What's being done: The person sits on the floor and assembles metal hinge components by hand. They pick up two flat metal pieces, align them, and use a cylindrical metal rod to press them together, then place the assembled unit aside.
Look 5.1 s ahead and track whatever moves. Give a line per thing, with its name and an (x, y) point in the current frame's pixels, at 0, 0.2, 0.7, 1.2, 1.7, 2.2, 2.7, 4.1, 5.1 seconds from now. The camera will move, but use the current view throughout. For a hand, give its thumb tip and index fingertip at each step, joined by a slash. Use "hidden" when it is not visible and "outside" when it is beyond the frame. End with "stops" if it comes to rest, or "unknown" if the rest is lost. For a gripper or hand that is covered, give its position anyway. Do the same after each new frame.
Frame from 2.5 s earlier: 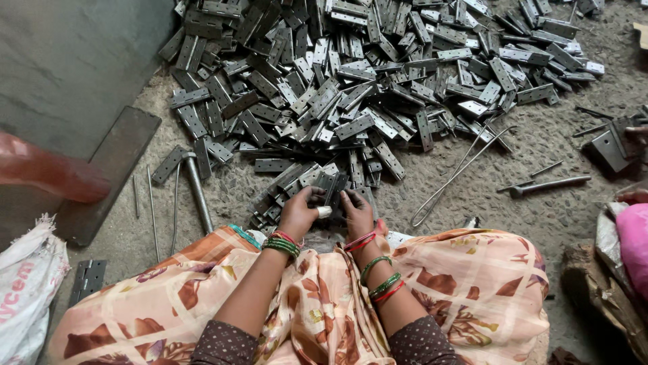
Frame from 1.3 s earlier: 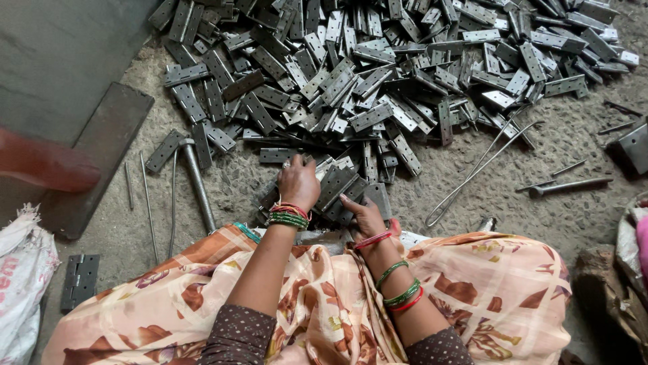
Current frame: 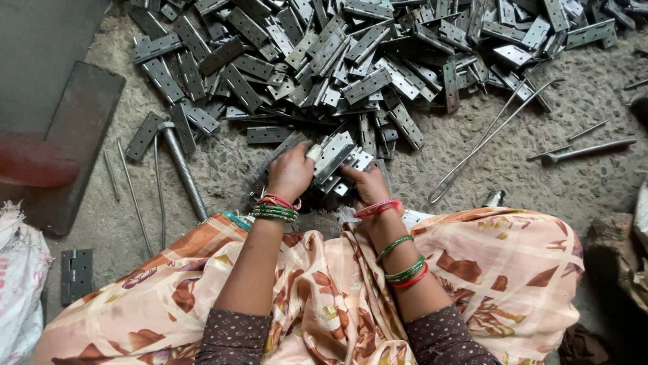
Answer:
long steel bolt: (183, 170) (183, 170) (183, 170) (183, 170) (183, 170) (183, 170) (173, 153) (394, 192) (210, 156)
stack of metal hinges: (336, 164) (334, 159) (335, 159) (350, 160) (366, 173) (362, 171) (366, 170) (366, 166) (415, 158)
left hand: (310, 154)/(308, 143) (314, 152)/(311, 142) (328, 168)/(322, 149) (340, 175)/(338, 145) (354, 179)/(359, 151) (329, 173)/(349, 149) (186, 167)/(176, 169) (359, 223)/(370, 186) (248, 160)/(229, 143)
right hand: (343, 165)/(345, 157) (338, 165)/(345, 151) (350, 160)/(344, 152) (348, 176)/(361, 147) (363, 187)/(371, 157) (365, 187)/(371, 153) (359, 180)/(374, 148) (366, 179)/(383, 147) (425, 160)/(427, 145)

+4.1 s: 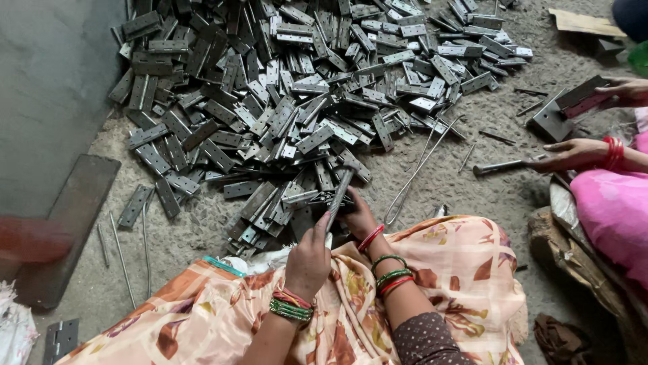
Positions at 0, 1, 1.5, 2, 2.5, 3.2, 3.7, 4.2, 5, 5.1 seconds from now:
long steel bolt: (337, 203) (193, 208) (187, 220) (180, 232) stops
stack of metal hinges: (332, 201) (361, 181) outside hidden hidden hidden hidden hidden hidden hidden
left hand: (325, 243)/(326, 208) (227, 211)/(210, 199) (300, 169)/(290, 148) (259, 187)/(258, 173) (249, 196)/(247, 184) (277, 204)/(264, 188) (328, 161)/(322, 149) (292, 165)/(287, 153) (260, 209)/(260, 187) (264, 211)/(261, 184)
right hand: (335, 212)/(342, 182) (369, 181)/(369, 170) outside (550, 265)/(578, 235) (309, 196)/(301, 191) (305, 204)/(320, 197) (343, 174)/(349, 179) (307, 175)/(315, 173) (270, 210)/(283, 194) (272, 213)/(285, 191)

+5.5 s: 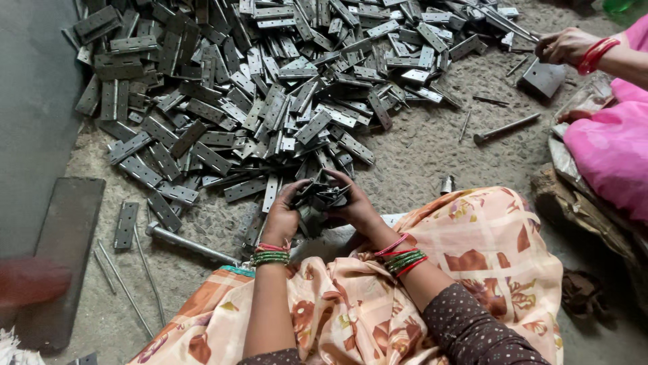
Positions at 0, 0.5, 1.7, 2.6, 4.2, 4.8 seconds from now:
long steel bolt: (192, 244) (192, 244) (187, 194) (339, 181) (161, 225) (161, 225)
stack of metal hinges: (320, 196) (328, 200) (320, 206) (323, 200) (331, 196) outside
left hand: (295, 214)/(307, 183) (310, 211)/(319, 187) (213, 223)/(184, 204) (337, 236)/(334, 206) (319, 197)/(308, 178) (329, 149)/(328, 116)
right hand: (324, 217)/(325, 172) (337, 216)/(336, 181) (323, 217)/(319, 189) (326, 213)/(322, 193) (335, 205)/(333, 183) (647, 219)/(644, 178)

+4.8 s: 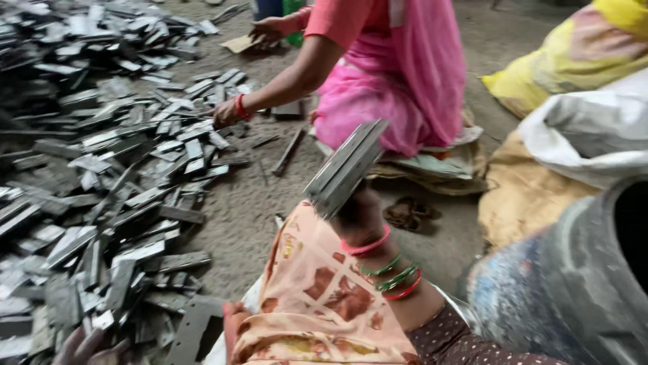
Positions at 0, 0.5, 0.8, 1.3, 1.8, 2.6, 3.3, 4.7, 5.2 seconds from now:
long steel bolt: outside outside outside outside outside outside outside outside (171, 355)
stack of metal hinges: hidden hidden outside outside outside (123, 361) (181, 350) (201, 346) (201, 340)
left hand: (125, 319)/(107, 293) outside outside outside outside outside/(129, 361) (193, 355)/(177, 339) outside outside
right hand: (362, 188)/(344, 166) (504, 178)/(548, 143) (284, 245)/(275, 210) outside outside (184, 345)/(172, 329) (205, 334)/(191, 321) (211, 343)/(194, 326) (209, 341)/(192, 324)

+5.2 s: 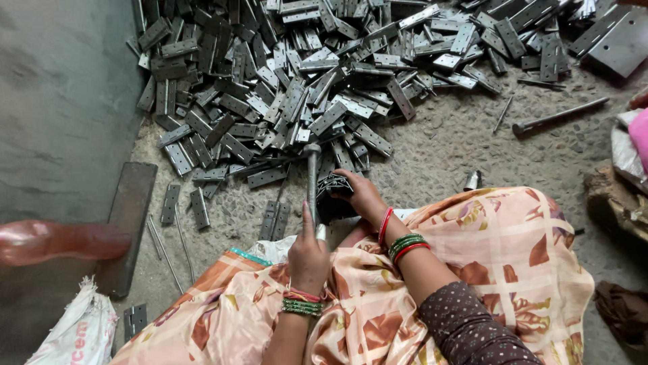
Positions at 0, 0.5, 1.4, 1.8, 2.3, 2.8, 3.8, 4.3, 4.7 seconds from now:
long steel bolt: (313, 191) (311, 193) (327, 176) (306, 169) (187, 218) stops
stack of metal hinges: (334, 195) (334, 192) (336, 192) (333, 192) (337, 199) (340, 182) outside hidden hidden
single dark metal hinge: (274, 221) (274, 221) (274, 221) (274, 221) (275, 222) (282, 208) hidden hidden hidden
left hand: (317, 237)/(300, 198) (313, 237)/(301, 199) (329, 235)/(322, 199) (304, 223)/(292, 189) (262, 218)/(258, 213) (279, 205)/(270, 200) (289, 161)/(288, 143) (276, 136)/(274, 124) (179, 184)/(160, 173)
right hand: (334, 193)/(332, 171) (344, 193)/(334, 170) (344, 194)/(335, 171) (343, 193)/(334, 171) (342, 201)/(332, 178) (355, 189)/(350, 176) outside outside (544, 332)/outside

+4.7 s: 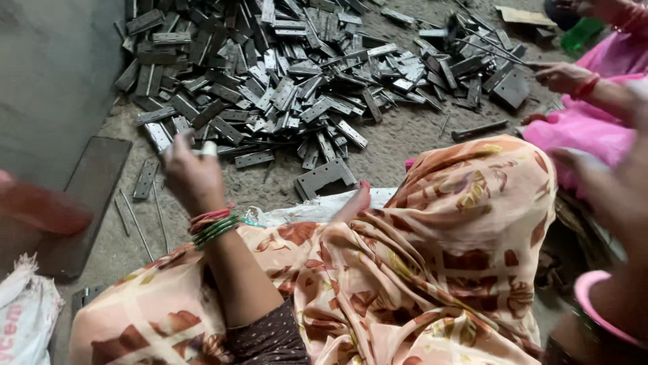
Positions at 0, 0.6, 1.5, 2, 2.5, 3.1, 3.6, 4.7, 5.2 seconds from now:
stack of metal hinges: hidden hidden (335, 172) (326, 169) (326, 164) stops
notched metal block: (326, 179) (320, 197) (339, 176) stops
left hand: (207, 151)/(190, 138) (287, 183)/(285, 176) (297, 183)/(292, 177) (316, 184)/(310, 177) (318, 178)/(315, 165) (321, 181)/(302, 164) (300, 180)/(295, 166) (318, 182)/(311, 163) (319, 178)/(310, 166)
right hand: (551, 148)/(605, 83) (338, 198)/(345, 186) (338, 163)/(338, 159) (319, 164)/(322, 165) (327, 157)/(324, 158) (320, 162)/(319, 155) (324, 161)/(324, 157) (321, 163)/(317, 161) (316, 163)/(317, 161)

